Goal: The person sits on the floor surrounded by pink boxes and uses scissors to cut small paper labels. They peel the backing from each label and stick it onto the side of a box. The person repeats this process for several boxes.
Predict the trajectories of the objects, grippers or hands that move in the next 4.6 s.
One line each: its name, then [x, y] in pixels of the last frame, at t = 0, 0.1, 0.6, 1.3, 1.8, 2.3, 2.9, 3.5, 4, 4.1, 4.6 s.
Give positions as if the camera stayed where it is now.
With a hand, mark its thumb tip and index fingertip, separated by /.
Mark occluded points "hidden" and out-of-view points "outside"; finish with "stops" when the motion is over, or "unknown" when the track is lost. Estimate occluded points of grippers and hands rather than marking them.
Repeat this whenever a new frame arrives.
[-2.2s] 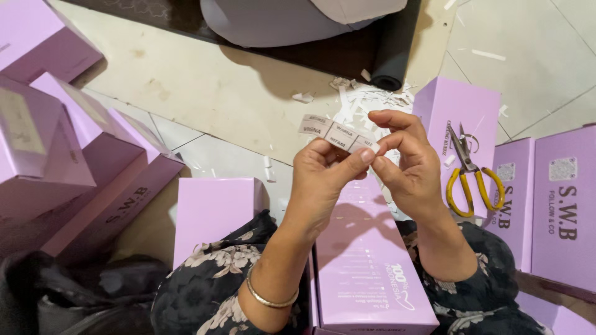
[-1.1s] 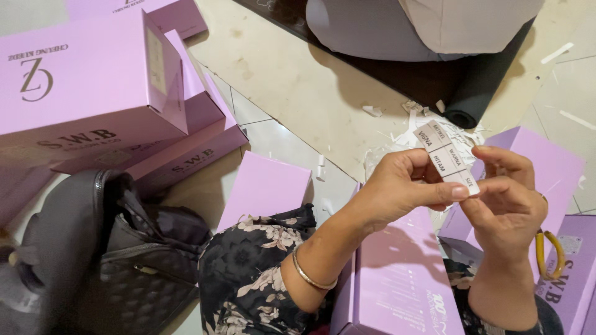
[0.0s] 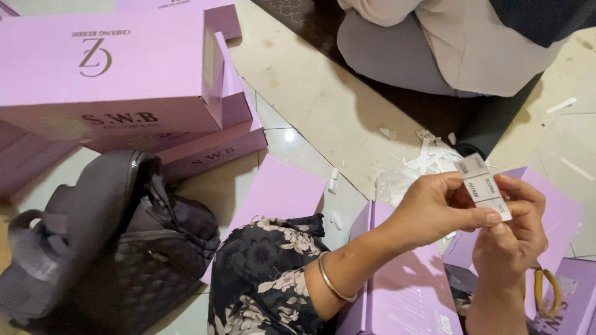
white printed paper label: [483, 188] [485, 190] [516, 180] [530, 162] [478, 158] [448, 194] [447, 204] [444, 192] [441, 181] [439, 179] [423, 170]
yellow-handled scissors: [542, 277] [542, 277] [542, 277] [542, 277] [542, 277] [542, 277] [542, 277] [525, 267] [547, 256] [563, 245] [490, 215]
left hand: [494, 217]/[491, 204] [494, 216]/[487, 204] [526, 213]/[515, 200] [539, 201]/[537, 192] [497, 179]/[498, 172] [479, 206]/[474, 194] [477, 215]/[469, 202] [477, 204]/[472, 184] [477, 192]/[477, 167] [474, 188]/[474, 164] [460, 177]/[454, 151]
right hand: [497, 219]/[490, 216] [497, 216]/[489, 218] [398, 217]/[399, 204] [389, 234]/[390, 220] [414, 205]/[420, 182] [485, 225]/[487, 218] [490, 226]/[490, 229] [506, 303]/[533, 296] [553, 276]/[556, 283] [564, 257]/[549, 262] [479, 260]/[454, 226]

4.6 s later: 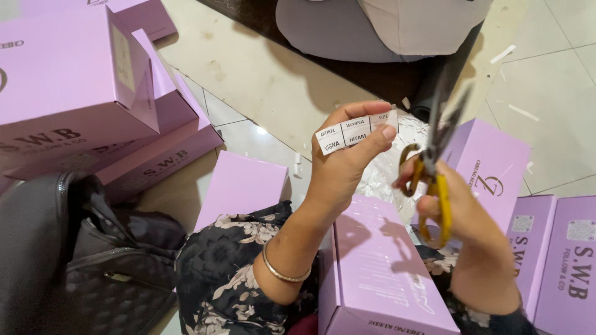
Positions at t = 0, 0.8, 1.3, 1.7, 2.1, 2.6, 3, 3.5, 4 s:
yellow-handled scissors: [430, 163] [397, 175] [396, 173] [400, 178] [401, 179] [397, 176] [400, 178] [389, 169] [457, 160]
left hand: [390, 131]/[383, 107] [392, 138]/[387, 118] [394, 139]/[385, 116] [394, 140]/[383, 119] stops
right hand: [422, 208]/[403, 181] [408, 209]/[379, 190] [410, 212]/[386, 202] [416, 222]/[387, 195] [422, 222]/[390, 198] [420, 222]/[388, 198] [423, 223]/[393, 204] [413, 216]/[379, 194] [447, 186]/[462, 180]

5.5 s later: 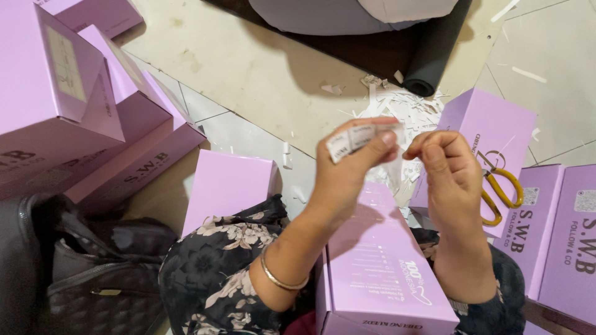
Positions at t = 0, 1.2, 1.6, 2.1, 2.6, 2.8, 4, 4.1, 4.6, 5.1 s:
white printed paper label: [362, 138] [418, 135] [411, 147] [410, 200] [414, 197] [413, 195] [415, 144] [415, 143] [425, 130] [425, 124]
left hand: [389, 133]/[394, 119] [386, 132]/[388, 128] [380, 119]/[391, 104] [416, 173]/[423, 157] [418, 165]/[411, 153] [416, 162]/[410, 154] [388, 127]/[381, 132] [385, 125]/[377, 132] [375, 113]/[365, 121] [242, 134]/[246, 123]
right hand: [431, 148]/[423, 147] [462, 141]/[454, 143] [444, 151]/[442, 147] [441, 171]/[435, 167] [440, 167]/[434, 166] [436, 160]/[432, 160] [442, 140]/[435, 139] [442, 141]/[436, 140] [449, 134]/[443, 135] [449, 133]/[447, 137]

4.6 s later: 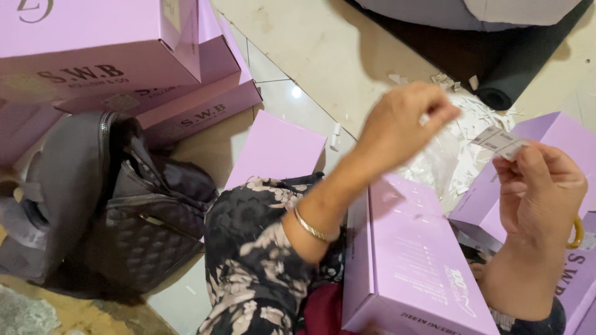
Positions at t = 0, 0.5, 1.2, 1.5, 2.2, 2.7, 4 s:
white printed paper label: [499, 143] [497, 138] [488, 142] [492, 142] [486, 144] stops
left hand: [458, 112]/[441, 118] [297, 104]/[303, 95] [306, 96]/[308, 92] [298, 86]/[302, 83] [297, 97]/[303, 89] [300, 105]/[301, 91] [299, 96]/[302, 90]
right hand: [525, 153]/[518, 153] [523, 153]/[519, 156] [516, 157]/[509, 161] [520, 158]/[512, 160] [513, 160]/[507, 164] stops

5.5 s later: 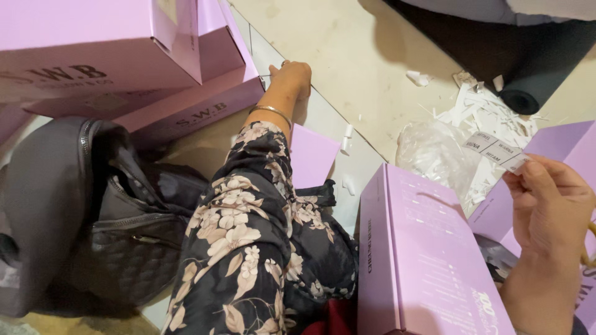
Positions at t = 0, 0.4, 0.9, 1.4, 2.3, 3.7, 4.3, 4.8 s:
white printed paper label: [496, 152] [491, 150] [490, 142] [493, 140] [485, 166] [469, 196] [503, 186] [525, 180]
left hand: [305, 84]/[300, 78] [304, 94]/[318, 97] [322, 93]/[328, 83] [496, 138]/[479, 95] [469, 152]/[457, 151] [503, 211]/[503, 192] [481, 183]/[474, 172] [494, 179]/[487, 152]
right hand: [530, 169]/[524, 166] [527, 165]/[522, 164] [527, 157]/[523, 154] [532, 158]/[529, 145] [521, 200]/[533, 180] [537, 204]/[526, 192] [557, 196]/[545, 192] [570, 194]/[558, 191]

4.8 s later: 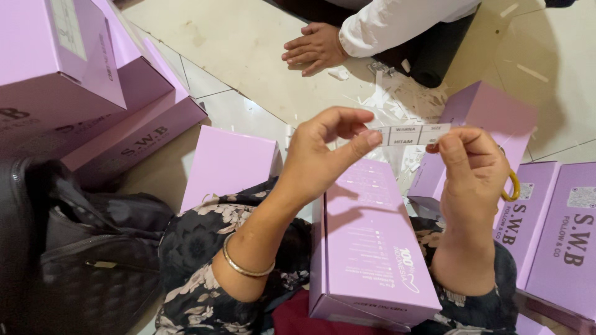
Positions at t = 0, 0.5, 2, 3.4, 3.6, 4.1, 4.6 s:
white printed paper label: [408, 136] [375, 180] [403, 163] [401, 163] [398, 164] [402, 176] [394, 184]
left hand: [376, 138]/[371, 120] [388, 158]/[401, 156] [399, 160]/[391, 157] [396, 160]/[391, 158] [389, 151]/[383, 153] [399, 161]/[394, 159] [396, 157]/[391, 156]
right hand: [447, 140]/[442, 141] [410, 162]/[415, 150] [409, 164]/[417, 163] [404, 156]/[410, 157] stops

